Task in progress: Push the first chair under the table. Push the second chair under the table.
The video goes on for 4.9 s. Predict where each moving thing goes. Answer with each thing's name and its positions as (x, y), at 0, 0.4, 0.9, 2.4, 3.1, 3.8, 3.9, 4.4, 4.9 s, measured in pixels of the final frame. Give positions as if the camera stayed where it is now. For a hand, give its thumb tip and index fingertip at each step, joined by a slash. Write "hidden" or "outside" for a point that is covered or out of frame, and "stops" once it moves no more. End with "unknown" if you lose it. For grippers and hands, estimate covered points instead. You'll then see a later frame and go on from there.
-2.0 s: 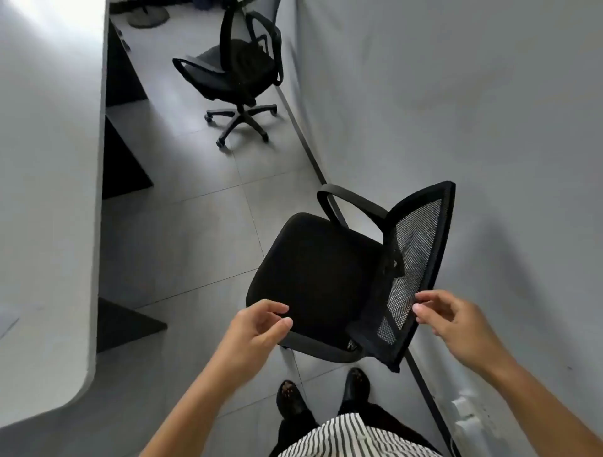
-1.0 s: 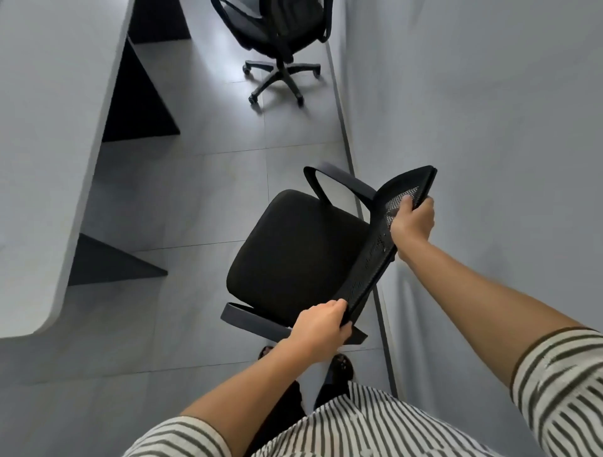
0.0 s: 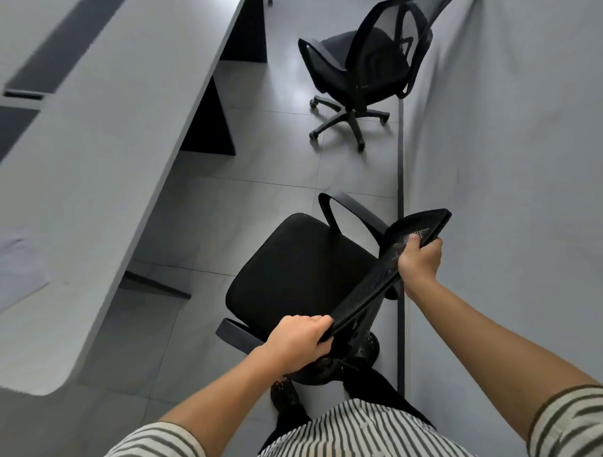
black mesh-back office chair: (325, 283) (318, 236) (288, 202) (222, 152) (211, 152) (220, 143) (222, 137) (249, 57) (249, 57)
left hand: (333, 335)/(324, 332) (328, 270)/(322, 272) (283, 213)/(278, 216) (186, 123)/(183, 129) (187, 128)/(182, 136) (192, 111)/(185, 114) (203, 95)/(195, 98) (272, 39)/(271, 38) outside
right hand: (418, 234)/(420, 238) (383, 170)/(388, 177) (326, 125)/(333, 130) (209, 60)/(223, 62) (203, 68)/(208, 77) (221, 52)/(226, 60) (249, 52)/(251, 56) (343, 34)/(344, 36) outside

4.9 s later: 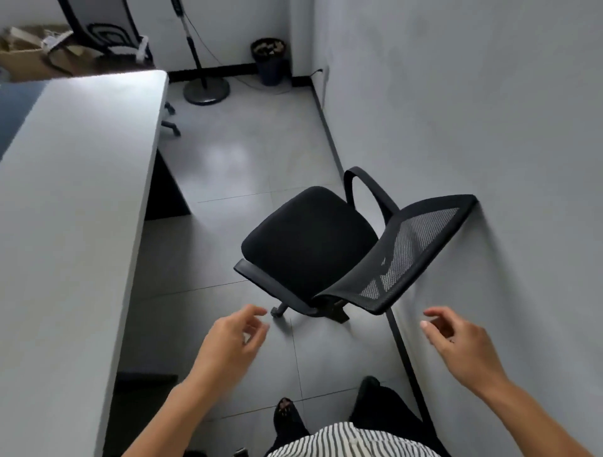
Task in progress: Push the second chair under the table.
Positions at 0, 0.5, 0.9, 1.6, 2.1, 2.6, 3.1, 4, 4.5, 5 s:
black mesh-back office chair: (339, 254) (344, 249) (334, 233) (282, 189) (260, 162) (232, 170) (213, 186) (180, 189) (168, 189) (165, 180)
left hand: (267, 324)/(268, 316) (422, 290)/(403, 264) (390, 274)/(380, 251) (304, 207)/(297, 197) (286, 171)/(269, 164) (286, 152)/(263, 164) (262, 147)/(243, 160) (232, 195)/(216, 195) (168, 224)/(155, 216) (169, 213)/(158, 208)
right hand: (421, 327)/(421, 320) (431, 222)/(431, 221) (400, 208)/(399, 216) (341, 155)/(345, 157) (313, 114)/(313, 121) (264, 105)/(265, 111) (215, 111)/(217, 116) (181, 132)/(187, 143) (200, 154)/(186, 153) (193, 141)/(180, 144)

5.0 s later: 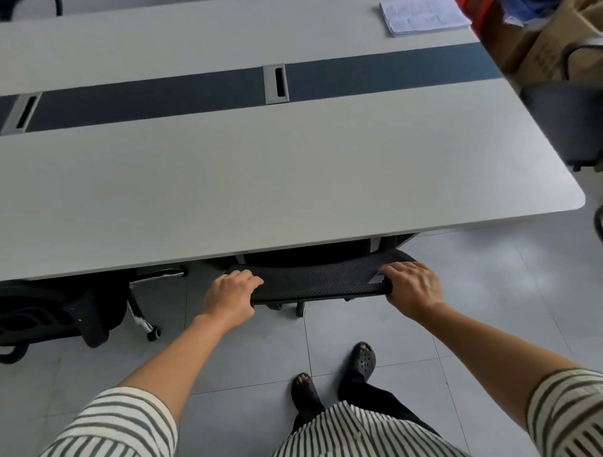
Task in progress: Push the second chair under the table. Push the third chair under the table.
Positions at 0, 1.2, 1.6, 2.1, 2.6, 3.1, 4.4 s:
black mesh-back office chair: (316, 273) (364, 258) stops
black mesh-back office chair: (568, 118) (568, 118) (568, 118) (568, 118) (568, 118) (568, 118) (547, 125)
left hand: (244, 299)/(261, 279) (564, 341)/(572, 333) outside outside outside outside outside
right hand: (393, 299)/(385, 281) outside outside outside outside outside outside

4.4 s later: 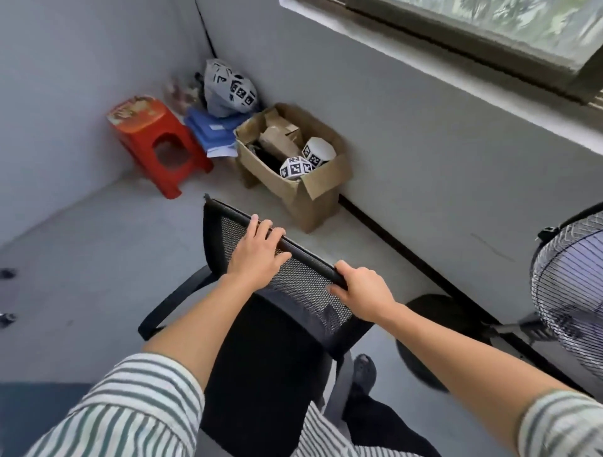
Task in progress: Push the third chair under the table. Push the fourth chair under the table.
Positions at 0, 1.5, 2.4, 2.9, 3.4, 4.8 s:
black mesh-back office chair: (269, 335) (231, 392) (191, 428) (176, 432) (138, 446) outside
left hand: (289, 250)/(282, 232) (245, 303)/(195, 297) (214, 438)/outside outside outside (75, 324)/(69, 319)
right hand: (326, 285)/(339, 277) (156, 248)/(160, 250) (147, 348)/(169, 322) (128, 404)/(147, 382) (34, 399)/(61, 376) (130, 212)/(129, 213)

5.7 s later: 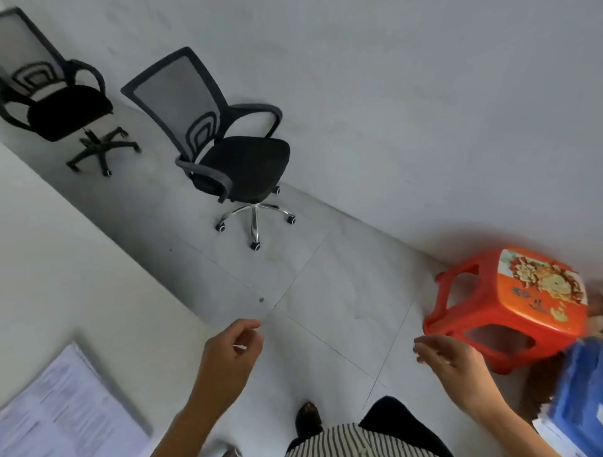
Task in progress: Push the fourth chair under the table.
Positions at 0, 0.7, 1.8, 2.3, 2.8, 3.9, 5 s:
black mesh-back office chair with chrome base: (234, 158) (234, 158) (234, 158) (234, 158) (232, 156) (215, 142) (167, 130)
left hand: (259, 335)/(264, 328) (250, 192)/(252, 185) (83, 109)/(83, 106) (78, 74)/(80, 71) (98, 50)/(102, 50) (175, 51)/(182, 56) (165, 50)/(173, 55)
right hand: (417, 353)/(414, 354) (340, 154)/(339, 155) (165, 98)/(162, 96) (134, 63)/(154, 64) (145, 74)/(161, 68) (143, 75)/(148, 86) (117, 66)/(120, 74)

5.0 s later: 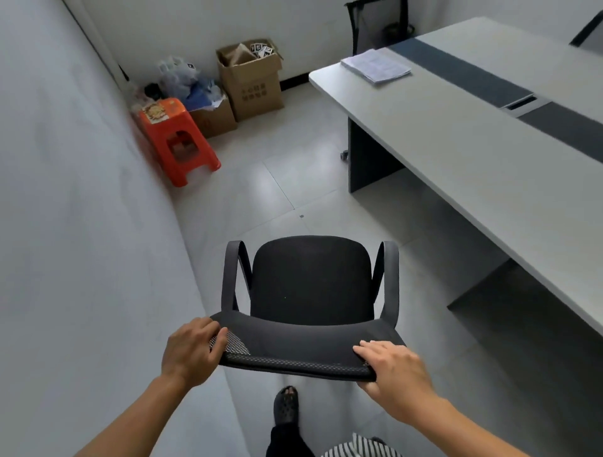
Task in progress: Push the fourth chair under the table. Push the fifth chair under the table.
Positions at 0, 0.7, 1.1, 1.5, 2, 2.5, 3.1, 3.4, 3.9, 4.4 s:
black mesh-back office chair with chrome base: (311, 302) (321, 241) (347, 223) (366, 206) (373, 183) (391, 174) (387, 170) (383, 161) stops
left hand: (223, 327)/(215, 341) (240, 210)/(233, 220) (277, 159)/(277, 169) (320, 123)/(322, 131) (349, 108)/(354, 113) (359, 109)/(358, 120) (335, 125)/(353, 121) (337, 120)/(350, 115) (357, 101)/(365, 103) (363, 159)/(365, 160)
right hand: (360, 411)/(354, 369) (341, 289)/(342, 270) (324, 235)/(343, 237) (321, 191)/(339, 201) (348, 149)/(358, 171) (414, 149)/(419, 172) (414, 155)/(419, 167) (411, 148)/(416, 164) (385, 155)/(386, 157) (325, 247)/(326, 243)

